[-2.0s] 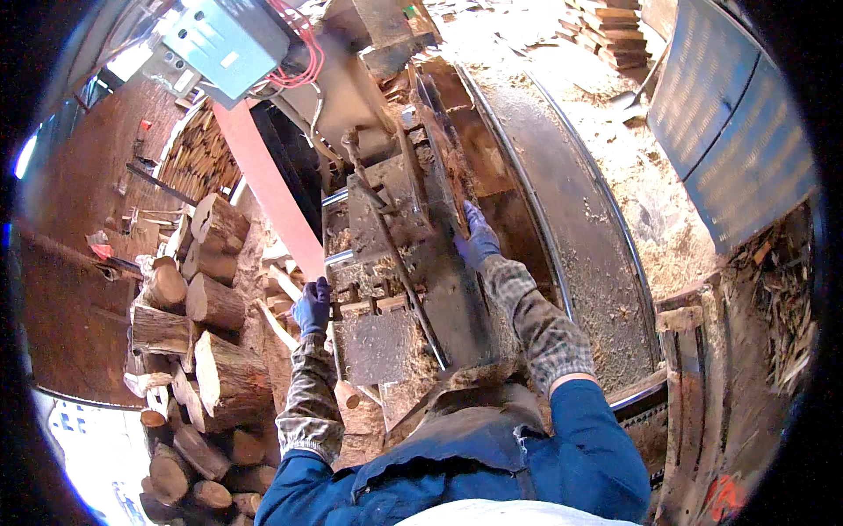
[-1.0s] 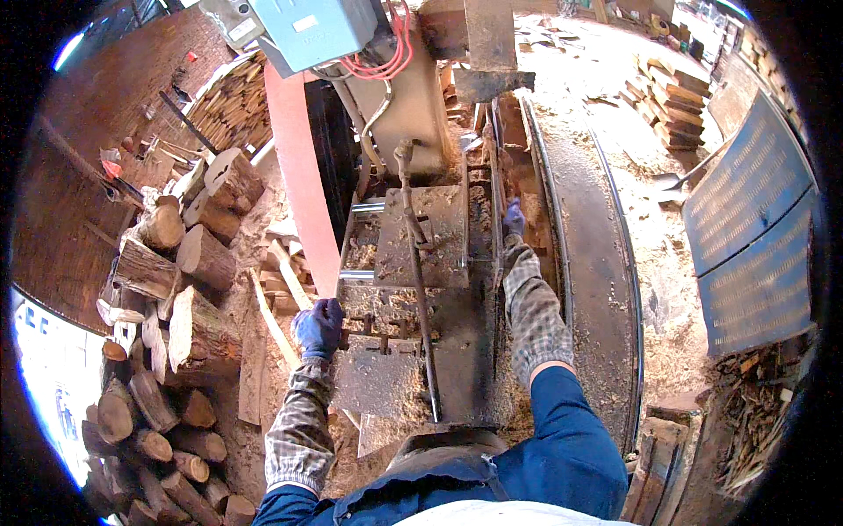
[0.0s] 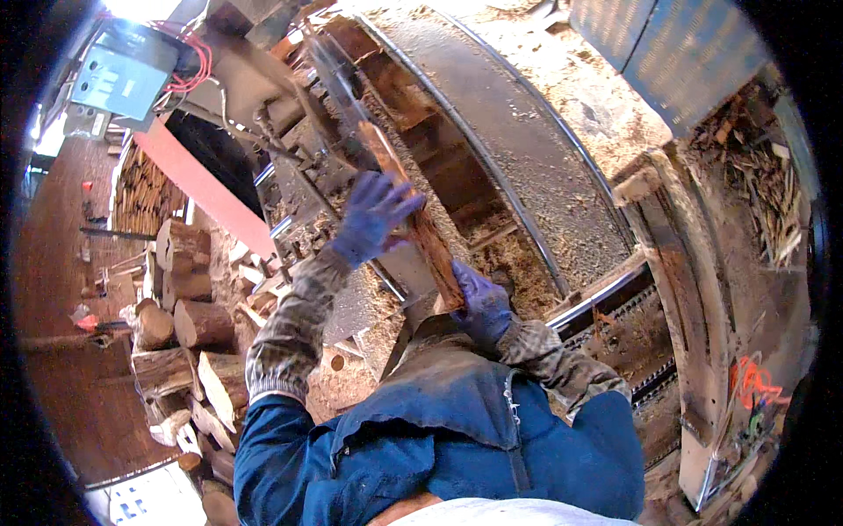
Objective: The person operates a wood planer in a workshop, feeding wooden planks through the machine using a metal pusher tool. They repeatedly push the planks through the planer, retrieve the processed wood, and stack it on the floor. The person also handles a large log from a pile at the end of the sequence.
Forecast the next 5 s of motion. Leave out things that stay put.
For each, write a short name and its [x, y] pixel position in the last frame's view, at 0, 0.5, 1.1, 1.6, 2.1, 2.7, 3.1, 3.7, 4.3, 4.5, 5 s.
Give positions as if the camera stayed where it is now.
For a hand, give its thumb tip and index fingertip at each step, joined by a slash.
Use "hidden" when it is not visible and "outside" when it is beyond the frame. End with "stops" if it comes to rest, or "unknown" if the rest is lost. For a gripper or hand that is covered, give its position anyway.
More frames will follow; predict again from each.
bark-edged wooden plank: [412, 217] [471, 135] [415, 144] [369, 117] [350, 96] [350, 77] [337, 60] [440, 225] [282, 245] [171, 256] [207, 325]
left hand: [401, 229]/[410, 194] [425, 94]/[450, 94] [392, 154]/[396, 151] [270, 248]/[273, 257] [269, 252]/[274, 262] [268, 258]/[276, 270] [268, 253]/[276, 263] [440, 219]/[463, 226] [272, 276]/[285, 254] [234, 327]/[243, 304] [437, 366]/[447, 358]
right hand: [451, 297]/[458, 258] [530, 294]/[540, 248] [462, 232]/[470, 191] [410, 199]/[408, 167] [376, 155]/[381, 126] [372, 104]/[375, 111] [333, 100]/[353, 78] [468, 337]/[474, 299] [377, 335]/[356, 307] [250, 283]/[212, 255] [431, 361]/[424, 338]

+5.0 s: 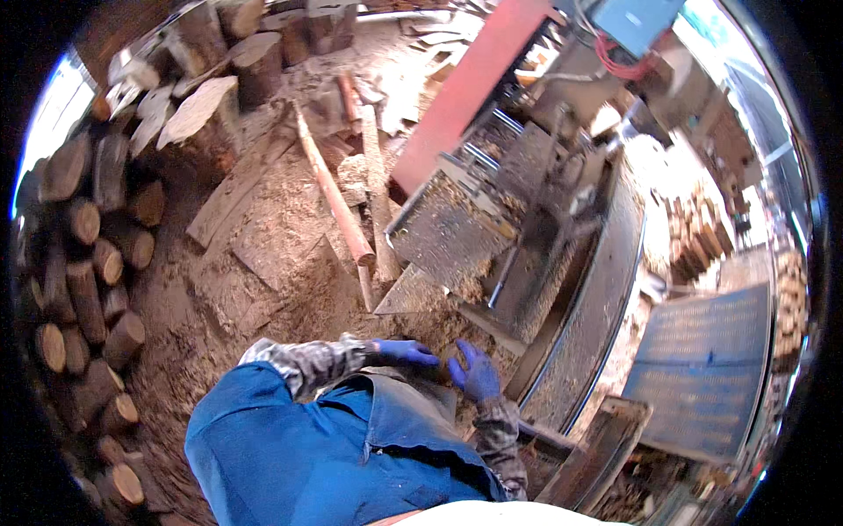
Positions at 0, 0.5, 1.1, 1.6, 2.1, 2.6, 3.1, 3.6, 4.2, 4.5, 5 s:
left hand: [434, 363]/[432, 363] [433, 427]/[427, 422] [533, 425]/[545, 425] [441, 520]/outside outside outside outside outside outside outside outside
right hand: [449, 359]/[459, 340] [417, 442]/[433, 436] [401, 495]/[408, 498] [377, 472]/[370, 472] [342, 483]/[344, 486] [302, 477]/[298, 471] [278, 482]/[275, 474] [241, 473]/[239, 463] [220, 504]/[218, 498] outside [226, 518]/[224, 512]

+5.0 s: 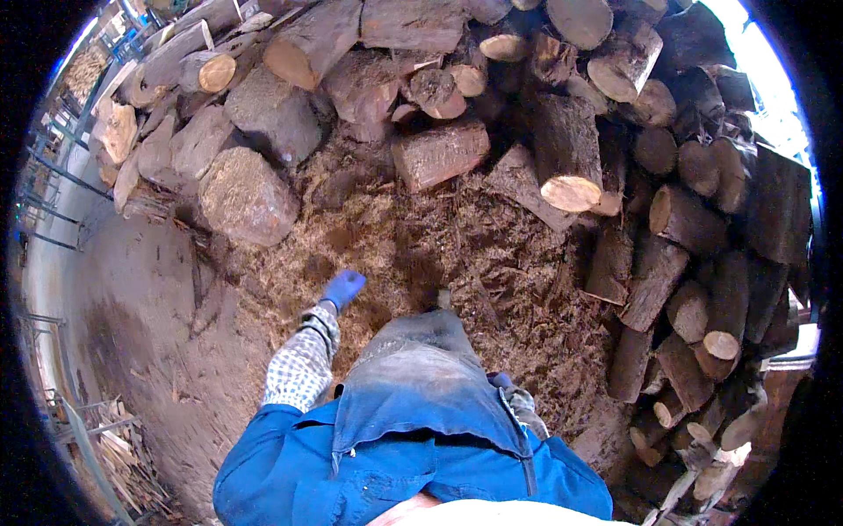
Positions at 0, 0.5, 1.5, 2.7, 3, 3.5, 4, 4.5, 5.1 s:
short thick reddish log: [440, 155] [440, 155] [440, 155] [440, 155] [440, 155] [441, 145] [446, 155] [435, 128] [362, 147]
left hand: [359, 281]/[355, 282] [344, 288]/[343, 292] [351, 189]/[345, 197] [403, 147]/[399, 153] [415, 167]/[407, 170] [465, 136]/[472, 127] [466, 136]/[475, 129] [425, 130]/[430, 124] [350, 133]/[333, 130]
right hand: [477, 375]/[483, 377] [472, 249]/[478, 255] [513, 195]/[534, 199] [474, 196]/[477, 204] [459, 209]/[462, 219] [473, 129]/[486, 129] [485, 140]/[488, 148] [431, 129]/[437, 126] [384, 133]/[391, 139]

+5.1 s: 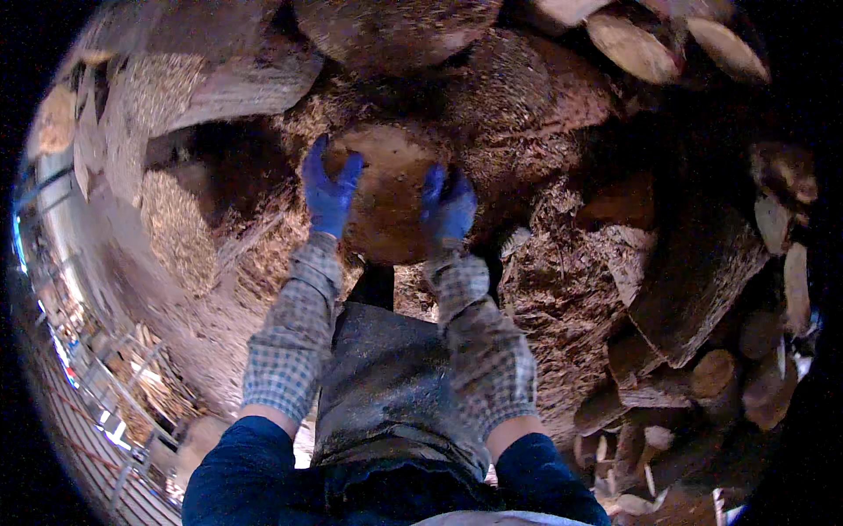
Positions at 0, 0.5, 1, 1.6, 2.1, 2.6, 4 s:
short thick reddish log: [389, 187] [360, 226] [393, 198] [400, 178] [380, 228] [353, 246] [299, 273]
left hand: [361, 160]/[326, 142] [321, 243]/[293, 233] [362, 264]/[372, 247] [379, 244]/[363, 233] [375, 282]/[384, 270] [325, 290]/[345, 275] [257, 323]/[274, 300]
right hand: [439, 172]/[454, 171] [388, 246]/[405, 222] [433, 184]/[444, 175] [513, 181]/[520, 149] [431, 256]/[435, 231] [401, 214]/[405, 193] [265, 131]/[283, 88]

